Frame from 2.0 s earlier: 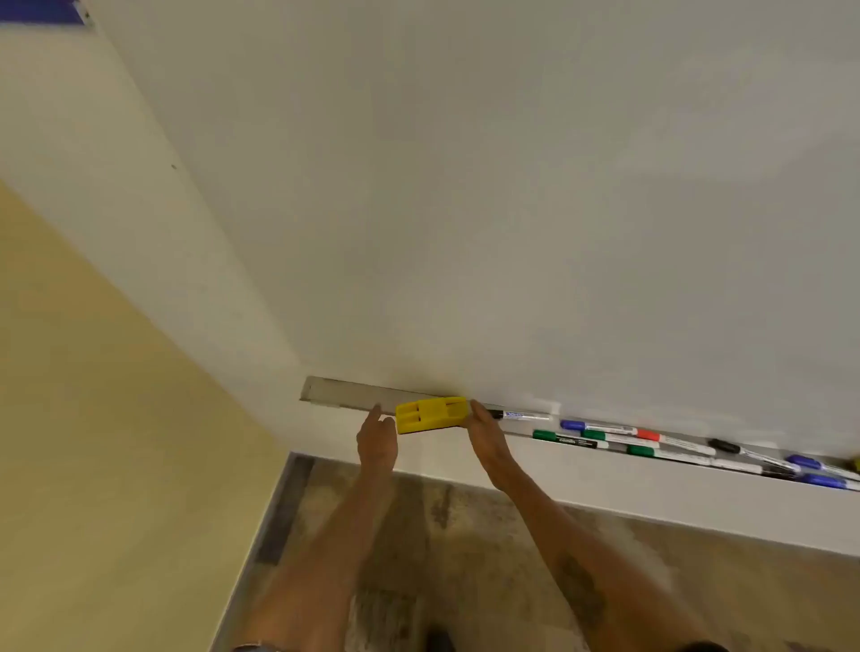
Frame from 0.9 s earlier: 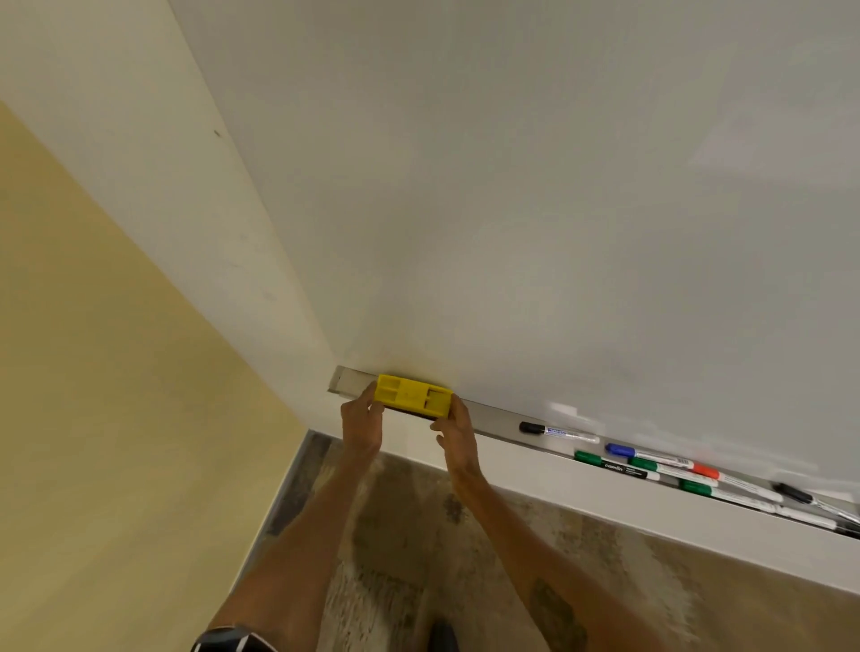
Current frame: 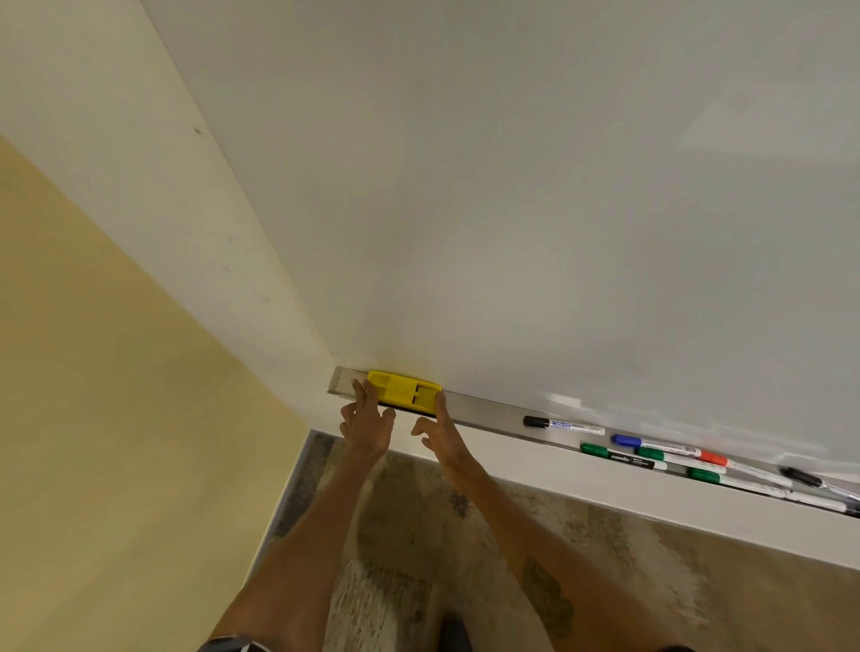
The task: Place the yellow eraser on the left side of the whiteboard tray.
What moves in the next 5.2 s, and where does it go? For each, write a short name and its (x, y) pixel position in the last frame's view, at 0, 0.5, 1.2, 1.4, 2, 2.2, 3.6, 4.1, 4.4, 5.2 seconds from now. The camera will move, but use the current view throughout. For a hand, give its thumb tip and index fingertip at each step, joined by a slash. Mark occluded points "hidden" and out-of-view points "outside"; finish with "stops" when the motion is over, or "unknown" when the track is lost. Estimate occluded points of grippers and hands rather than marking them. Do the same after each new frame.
yellow eraser: hidden outside outside outside outside outside outside (825, 509) (714, 479) (489, 417)
left hand: (389, 409)/(364, 382) (453, 421)/(439, 385) (626, 480)/(610, 426) (700, 512)/(677, 454) outside outside outside (827, 512)/(842, 549) (707, 488)/(715, 512) (477, 434)/(457, 418)
right hand: (406, 407)/(423, 394) (478, 446)/(495, 404) (660, 486)/(681, 447) (743, 507)/(763, 467) outside outside outside outside (820, 524)/(799, 506) (532, 443)/(530, 423)

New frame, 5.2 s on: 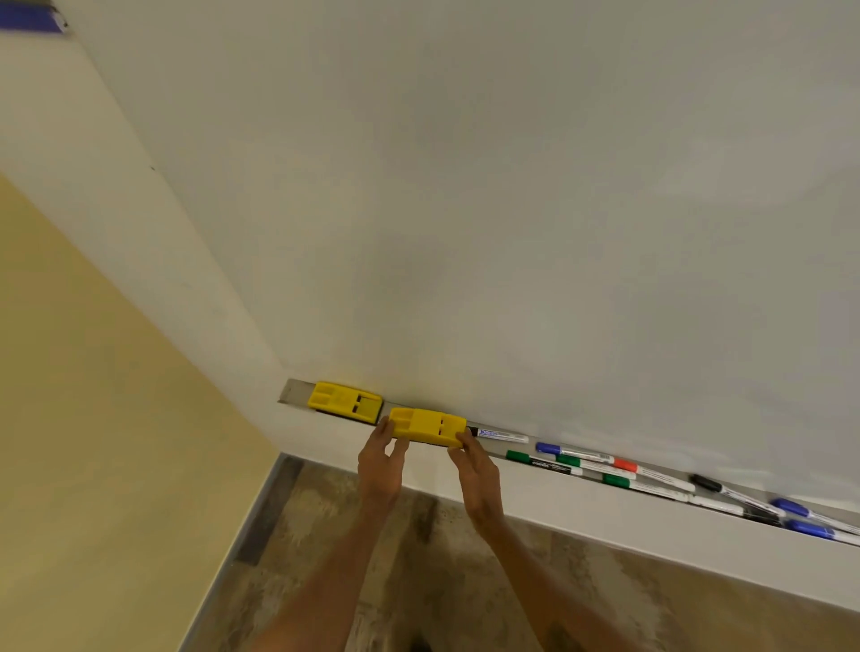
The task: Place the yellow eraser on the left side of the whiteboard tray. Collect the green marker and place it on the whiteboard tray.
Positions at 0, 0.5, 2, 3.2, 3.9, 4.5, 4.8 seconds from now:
green-capped marker: (543, 464) (543, 464) (543, 464) (561, 486) (561, 506) (602, 502) (603, 524)
green-capped marker: (595, 467) (595, 467) (595, 467) (595, 467) (601, 472) (604, 493) (605, 516)
left hand: (406, 438)/(393, 424) (414, 438)/(387, 410) (455, 458)/(448, 432) (556, 475)/(562, 475) (550, 487)/(554, 484) (608, 479)/(610, 475) (600, 493)/(598, 492)
right hand: (454, 446)/(457, 429) (451, 434)/(450, 427) (519, 454)/(515, 438) (561, 490)/(556, 471) (612, 477)/(599, 457) (616, 512)/(605, 483) (672, 502)/(661, 479)

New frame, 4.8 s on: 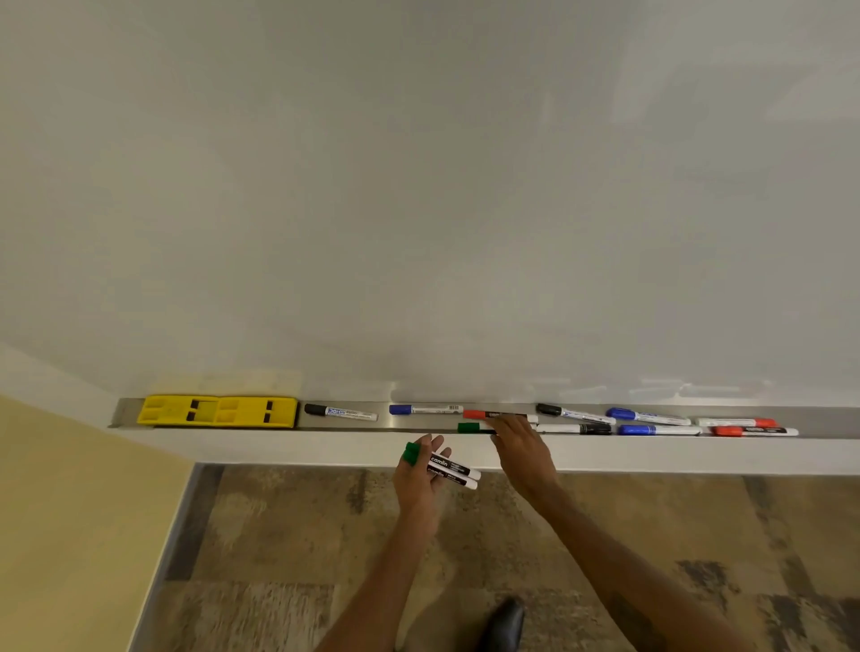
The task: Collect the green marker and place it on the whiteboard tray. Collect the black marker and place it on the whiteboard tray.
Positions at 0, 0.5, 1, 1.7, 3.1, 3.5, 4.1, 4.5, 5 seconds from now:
green-capped marker: (442, 470) (464, 470) (403, 444) (342, 416) (332, 424) stops
green-capped marker: (445, 462) (466, 462) (403, 435) (345, 407) (333, 415) stops
green-capped marker: (493, 428) (490, 422) (404, 426) (346, 399) (320, 404) (326, 406) (333, 407) stops
black-capped marker: (340, 413) (340, 413) (340, 413) hidden hidden hidden (407, 426) (418, 430) (467, 453)
left hand: (432, 444)/(434, 442) (454, 443)/(455, 439) (390, 427)/(390, 426) (301, 425)/(310, 417) unknown
right hand: (497, 435)/(490, 416) (507, 426)/(493, 413) (421, 427)/(411, 415) (366, 415)/(363, 406) (322, 410)/(338, 396) unknown

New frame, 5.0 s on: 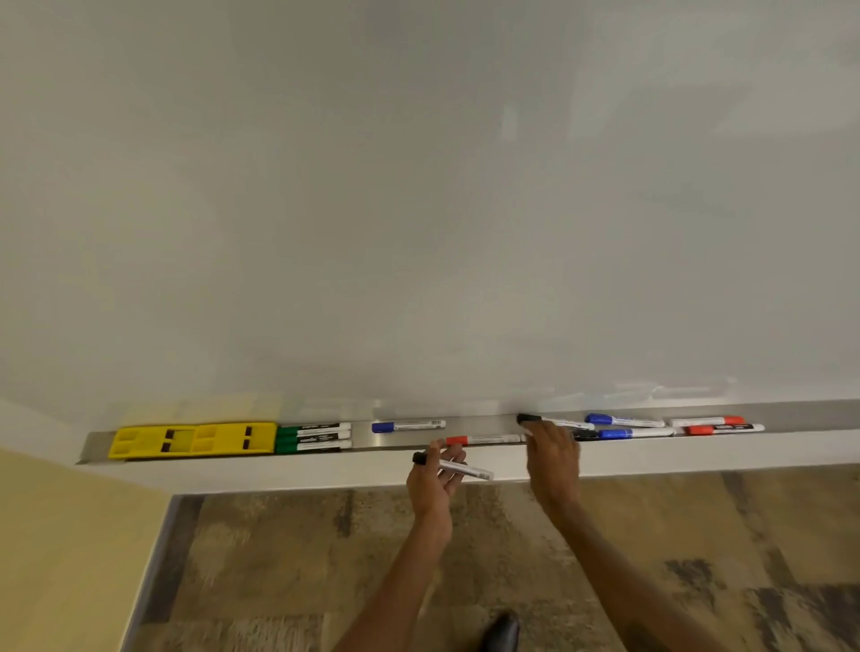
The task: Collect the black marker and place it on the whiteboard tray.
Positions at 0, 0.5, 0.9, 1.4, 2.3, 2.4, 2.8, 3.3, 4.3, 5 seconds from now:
black-capped marker: (453, 467) (506, 466) (534, 463) (520, 488) (465, 473) (449, 471) (394, 469) (376, 464) (389, 454) (392, 439)
black-capped marker: (554, 422) (553, 420) (527, 453) (515, 478) (464, 461) (449, 459) (392, 452) (377, 454) (390, 445) (393, 431)
black-capped marker: (582, 434) (582, 434) (582, 434) (569, 436) (464, 444) (446, 445) (387, 443) (370, 443) (387, 436) (392, 422)
blue-capped marker: (408, 426) (408, 426) (408, 426) (408, 426) (408, 426) (408, 426) (408, 426) (408, 426) (467, 421) (474, 422)
left hand: (438, 448)/(446, 447) (495, 446)/(495, 443) (531, 442)/(533, 436) (510, 465)/(508, 458) (449, 449)/(458, 441) (434, 447)/(441, 436) (375, 446)/(378, 434) (361, 445)/(365, 438) (376, 439)/(378, 435) (387, 441)/(391, 444)
right hand: (534, 446)/(526, 427) (578, 434)/(562, 412) (553, 480)/(540, 453) (559, 443)/(545, 420) (491, 442)/(486, 444) (470, 450)/(464, 448) (421, 452)/(419, 443) (408, 441)/(399, 447) (454, 443)/(458, 415) (425, 425)/(419, 420)

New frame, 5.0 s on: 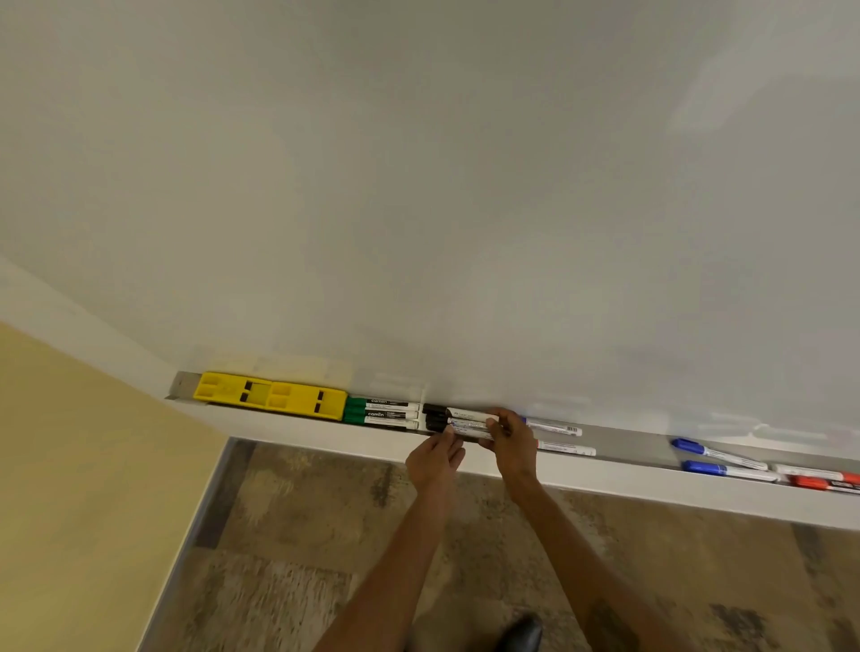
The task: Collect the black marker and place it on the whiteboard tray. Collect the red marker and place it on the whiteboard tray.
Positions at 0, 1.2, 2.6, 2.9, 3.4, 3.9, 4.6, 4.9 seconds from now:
red-capped marker: (559, 448) (559, 448) (559, 448) (559, 448) (550, 447) (571, 458) (617, 486) (638, 499)
left hand: (454, 432)/(456, 435) (415, 426)/(410, 407) (426, 440)/(396, 401) (438, 452)/(412, 411) (518, 469)/(522, 463) (570, 455)/(570, 452) (625, 468)/(622, 463) (648, 483)/(646, 474)
right hand: (495, 422)/(488, 415) (488, 428)/(487, 419) (485, 429)/(491, 409) (509, 441)/(506, 427) (550, 456)/(544, 438) (579, 469)/(567, 451) (742, 494)/(734, 472) (845, 513)/(836, 485)

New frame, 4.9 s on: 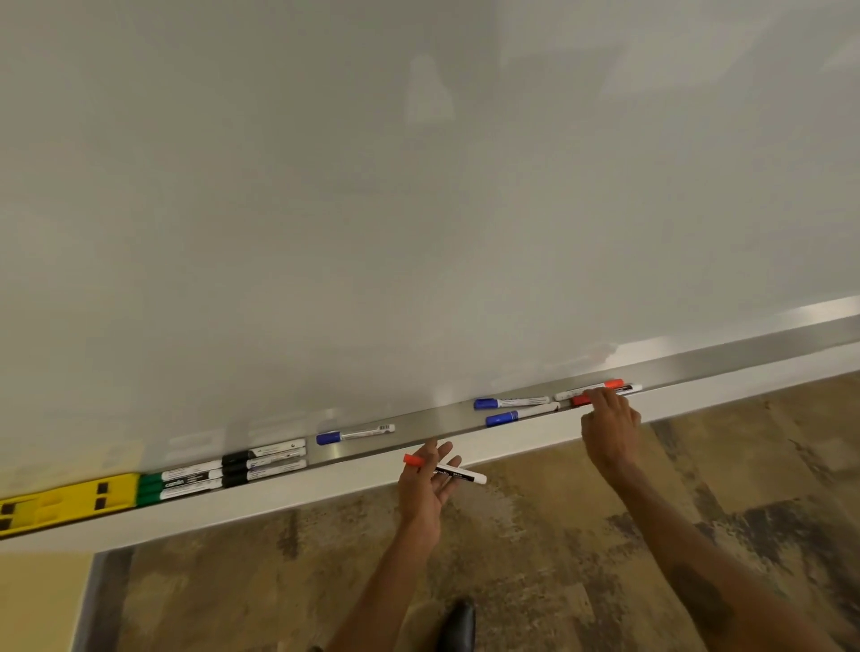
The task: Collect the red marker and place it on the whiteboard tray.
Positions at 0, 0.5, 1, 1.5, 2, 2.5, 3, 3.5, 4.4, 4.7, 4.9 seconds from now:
red-capped marker: (445, 469) (475, 464) (498, 447) (484, 449) (476, 461) (468, 462) (385, 479) (289, 498) (330, 472) (342, 464) (349, 461)
red-capped marker: (590, 390) (592, 385) (518, 414) (482, 439) (477, 453) (470, 452) (390, 468) (297, 487) (338, 461) (350, 454) (356, 450)
red-capped marker: (607, 394) (607, 394) (607, 394) (607, 394) (603, 395) (505, 409) (396, 458) (306, 474) (347, 448) (361, 441) (364, 440)
blue-capped marker: (356, 434) (356, 434) (356, 434) (356, 434) (356, 434) (356, 434) (356, 434) (352, 435) (426, 423) (428, 430) (428, 430)
left hand: (438, 454)/(439, 446) (466, 449)/(470, 440) (486, 431)/(490, 423) (472, 436)/(479, 426) (464, 447)/(468, 439) (454, 445)/(458, 434) (378, 460)/(384, 457) (267, 483)/(273, 483) (304, 459)/(311, 455) (319, 450)/(326, 443) (328, 445)/(336, 440)
right hand: (596, 418)/(589, 396) (569, 394)/(557, 382) (561, 415)/(556, 405) (595, 421)/(591, 387) (596, 408)/(584, 401) (496, 410)/(490, 386) (381, 465)/(372, 457) (323, 457)/(327, 432) (417, 446)/(408, 417) (379, 440)/(381, 429) (381, 441)/(378, 435)

